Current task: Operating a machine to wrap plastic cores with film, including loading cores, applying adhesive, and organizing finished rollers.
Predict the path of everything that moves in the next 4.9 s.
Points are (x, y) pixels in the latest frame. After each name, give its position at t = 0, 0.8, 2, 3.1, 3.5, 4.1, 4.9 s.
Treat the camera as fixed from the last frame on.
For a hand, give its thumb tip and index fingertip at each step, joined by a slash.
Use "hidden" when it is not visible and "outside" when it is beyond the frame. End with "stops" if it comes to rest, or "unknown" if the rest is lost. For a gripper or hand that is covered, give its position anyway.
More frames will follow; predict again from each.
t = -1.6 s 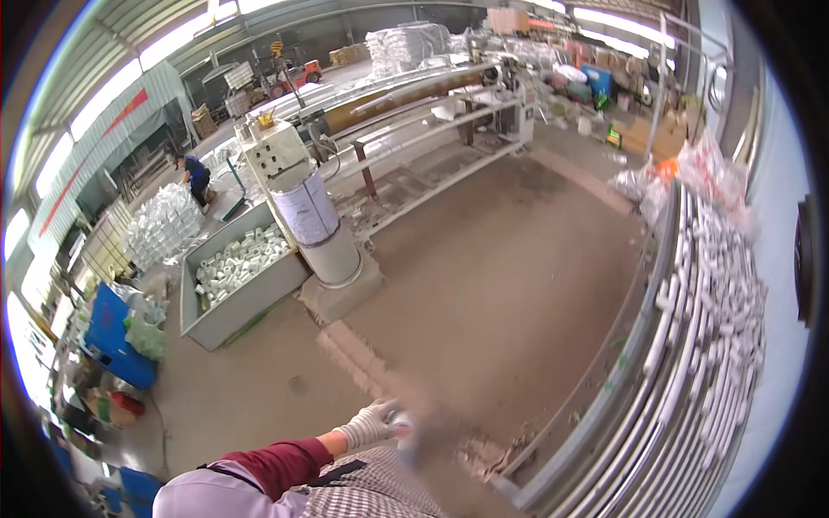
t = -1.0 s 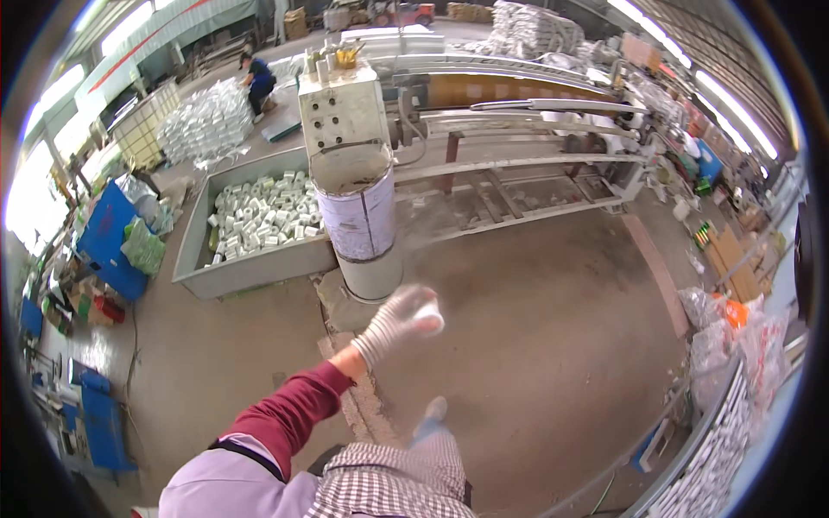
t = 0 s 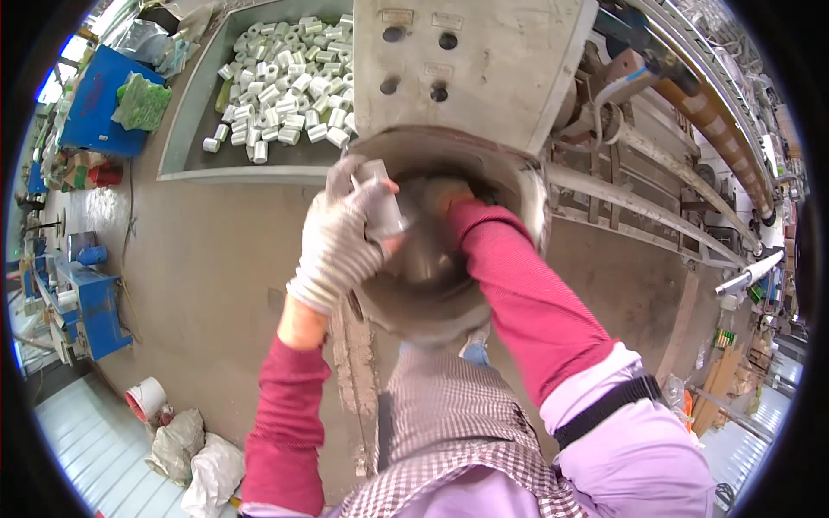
short white plastic core: (378, 201) outside hidden outside stops
longer white plastic core: outside outside outside (339, 310) (615, 294) hidden hidden
white plastic core: hidden (515, 263) hidden (569, 239) (725, 287) hidden hidden
long shaft with white cores: (749, 275) (749, 275) (749, 275) (749, 275) (749, 275) (757, 293) (769, 269)
left hand: (394, 239)/(389, 189) outside outside (353, 304)/(352, 253) (665, 326)/(679, 264) (769, 260)/(791, 231) (422, 84)/(405, 88)
right hand: (420, 195)/(423, 185) (505, 302)/(504, 262) (538, 213)/(525, 198) (595, 248)/(541, 218) (737, 301)/(719, 282) (730, 304)/(711, 269) (744, 281)/(725, 259)

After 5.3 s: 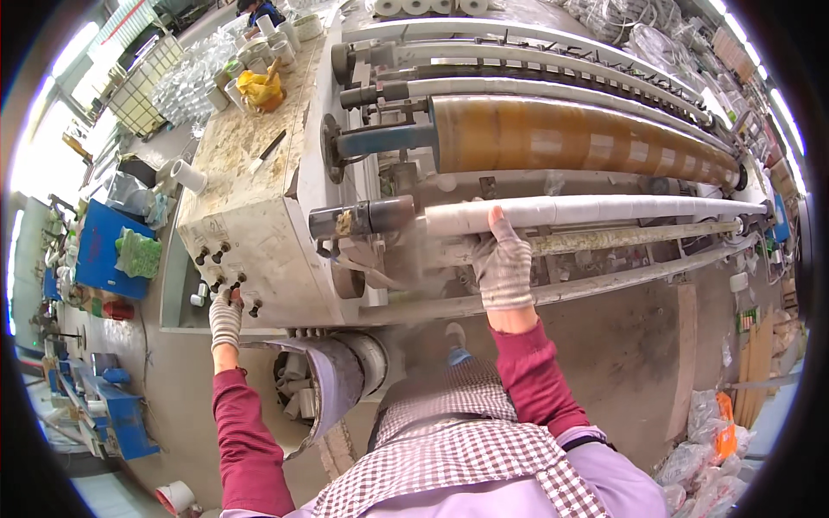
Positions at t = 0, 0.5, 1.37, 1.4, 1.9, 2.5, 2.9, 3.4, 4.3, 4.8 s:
long shaft with white cores: (596, 208) (582, 190) (559, 170) stops
yellow glue cup: (262, 91) (262, 91) (255, 93) (254, 93) (243, 145) (506, 248) (559, 221) (538, 194) (653, 211) (687, 203)
wooden glue brush: (272, 71) (272, 71) (264, 80) (263, 81) (276, 137) (541, 262) (601, 217) (580, 136) (688, 160) (703, 165)
left hand: (236, 290)/(235, 296) (240, 284)/(238, 288) (238, 103)/(245, 113) (239, 103)/(248, 114) (238, 179)/(259, 184) (496, 270)/(500, 271) (555, 241)/(557, 244) (533, 216)/(535, 218) (644, 227)/(642, 234) (681, 215)/(680, 222)
right hand: (494, 213)/(488, 210) (512, 196)/(488, 190) (505, 291)/(500, 282) (505, 289)/(501, 280) (373, 211)/(386, 168) (535, 268)/(539, 255) (600, 216)/(600, 215) (582, 149)/(588, 141) (685, 168)/(689, 162) (705, 179)/(705, 172)

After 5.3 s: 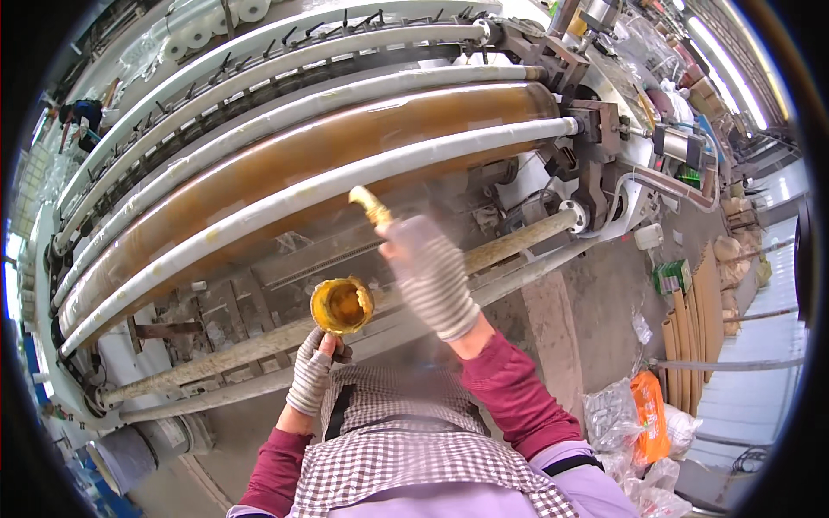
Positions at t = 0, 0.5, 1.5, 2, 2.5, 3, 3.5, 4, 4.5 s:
yellow glue cup: (341, 306) (433, 263) (636, 82) (619, 62) stops
wooden glue brush: (377, 212) (522, 146) (721, 118) (648, 59) stops
clear plastic film: hidden hidden hidden hidden hidden (464, 183) (464, 193) (486, 188) (500, 104)
left hand: (328, 332)/(338, 343) (417, 294)/(422, 304) (612, 75)/(608, 89) (606, 53)/(605, 61) (619, 125)/(606, 121) (465, 181)/(458, 178) (482, 217)/(481, 214) (506, 207)/(505, 216) (452, 89)/(462, 91)
right hand: (386, 244)/(384, 229) (518, 174)/(523, 159) (736, 139)/(730, 131) (660, 60)/(656, 60) (700, 135)/(699, 126) (524, 170)/(520, 161) (539, 182)/(525, 182) (547, 176)/(542, 177) (547, 93)/(539, 90)

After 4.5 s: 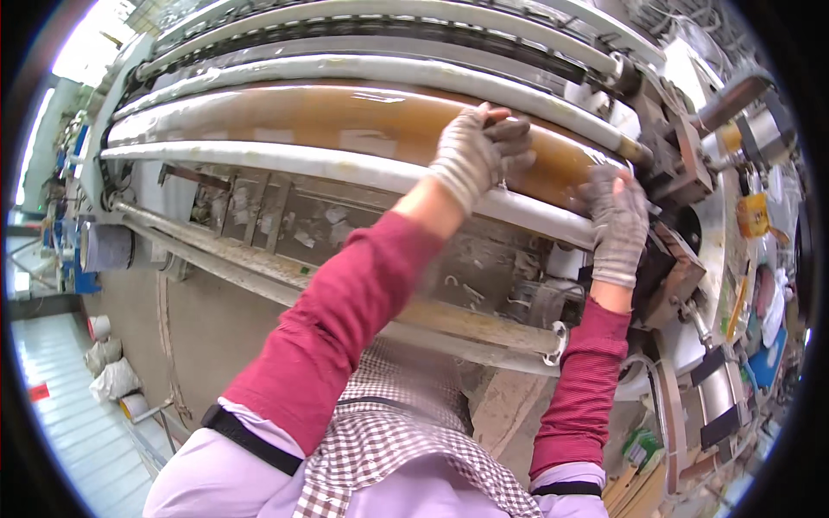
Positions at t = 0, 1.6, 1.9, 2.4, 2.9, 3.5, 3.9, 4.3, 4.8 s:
clear plastic film: (544, 155) (276, 213) (277, 199) (228, 142) (242, 195) (206, 190) (205, 124) (191, 178) (202, 185)
left hand: (485, 105)/(503, 113) (212, 195)/(218, 187) (214, 185)/(218, 181) (158, 147)/(166, 146) (144, 189)/(153, 189) (161, 199)/(162, 193) (163, 166)/(166, 165) (161, 189)/(164, 186) (145, 167)/(149, 160)
right hand: (620, 181)/(616, 170) (275, 221)/(288, 207) (276, 194)/(279, 195) (241, 112)/(247, 109) (191, 198)/(199, 191) (135, 180)/(136, 184) (144, 134)/(156, 123) (160, 165)/(167, 154) (172, 203)/(177, 194)

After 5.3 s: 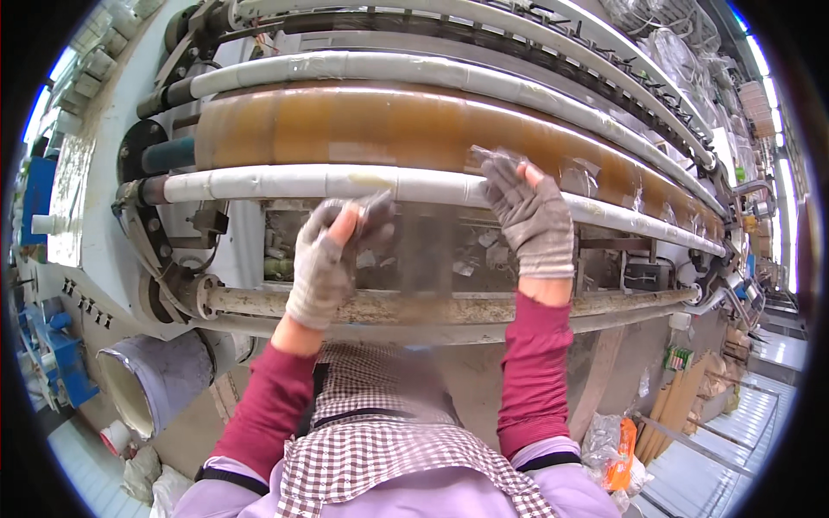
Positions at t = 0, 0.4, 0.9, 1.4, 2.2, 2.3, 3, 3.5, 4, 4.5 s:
clear plastic film: (486, 162) (359, 168) (367, 151) (367, 151) (367, 151) (367, 151) hidden hidden hidden hidden
left hand: (347, 210)/(362, 209) (298, 47)/(312, 38) (354, 46)/(341, 52) (585, 196)/(592, 162) (691, 192)/(697, 173) (704, 221)/(713, 205) (707, 238)/(714, 227) (711, 236)/(714, 223) (712, 236)/(714, 223) (703, 245)/(709, 232)
right hand: (532, 172)/(516, 165) (355, 206)/(339, 189) (478, 164)/(479, 165) (645, 289)/(647, 285) (652, 386)/(649, 385) (643, 396)/(639, 396) (704, 312)/(706, 310) (704, 304)/(711, 299) (708, 305)/(712, 301) (710, 310)/(713, 305)

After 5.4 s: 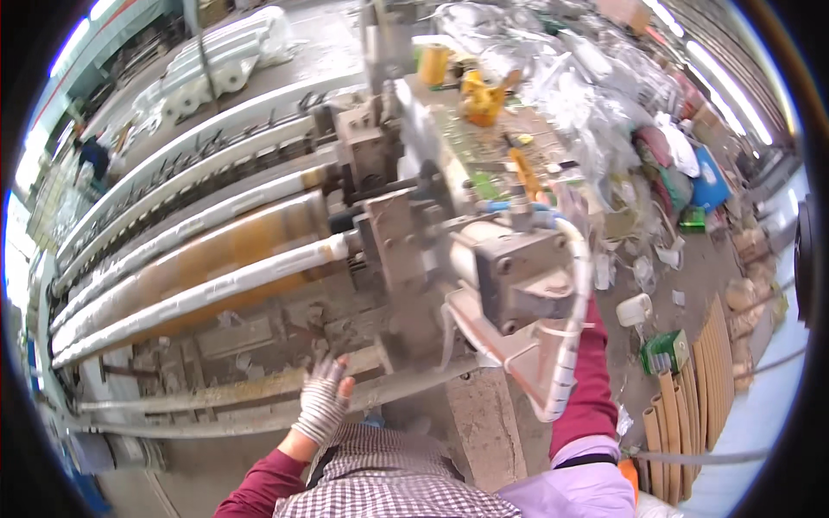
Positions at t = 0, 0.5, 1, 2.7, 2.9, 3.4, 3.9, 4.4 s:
yellow utility knife: (523, 172) (440, 238) (349, 312) (346, 292) (383, 349) hidden hidden hidden
left hand: (351, 382)/(342, 359) (372, 391)/(365, 367) (375, 352)/(351, 312) (348, 319)/(347, 297) (378, 366)/(386, 354) (407, 418)/(399, 397) (255, 488)/(255, 474) (136, 479)/(131, 469)
right hand: (548, 201)/(561, 182) (582, 263)/(586, 250) (356, 338)/(359, 313) (347, 316)/(349, 300) (396, 365)/(395, 349) (549, 215)/(551, 198) (420, 378)/(418, 371) (210, 435)/(217, 434)

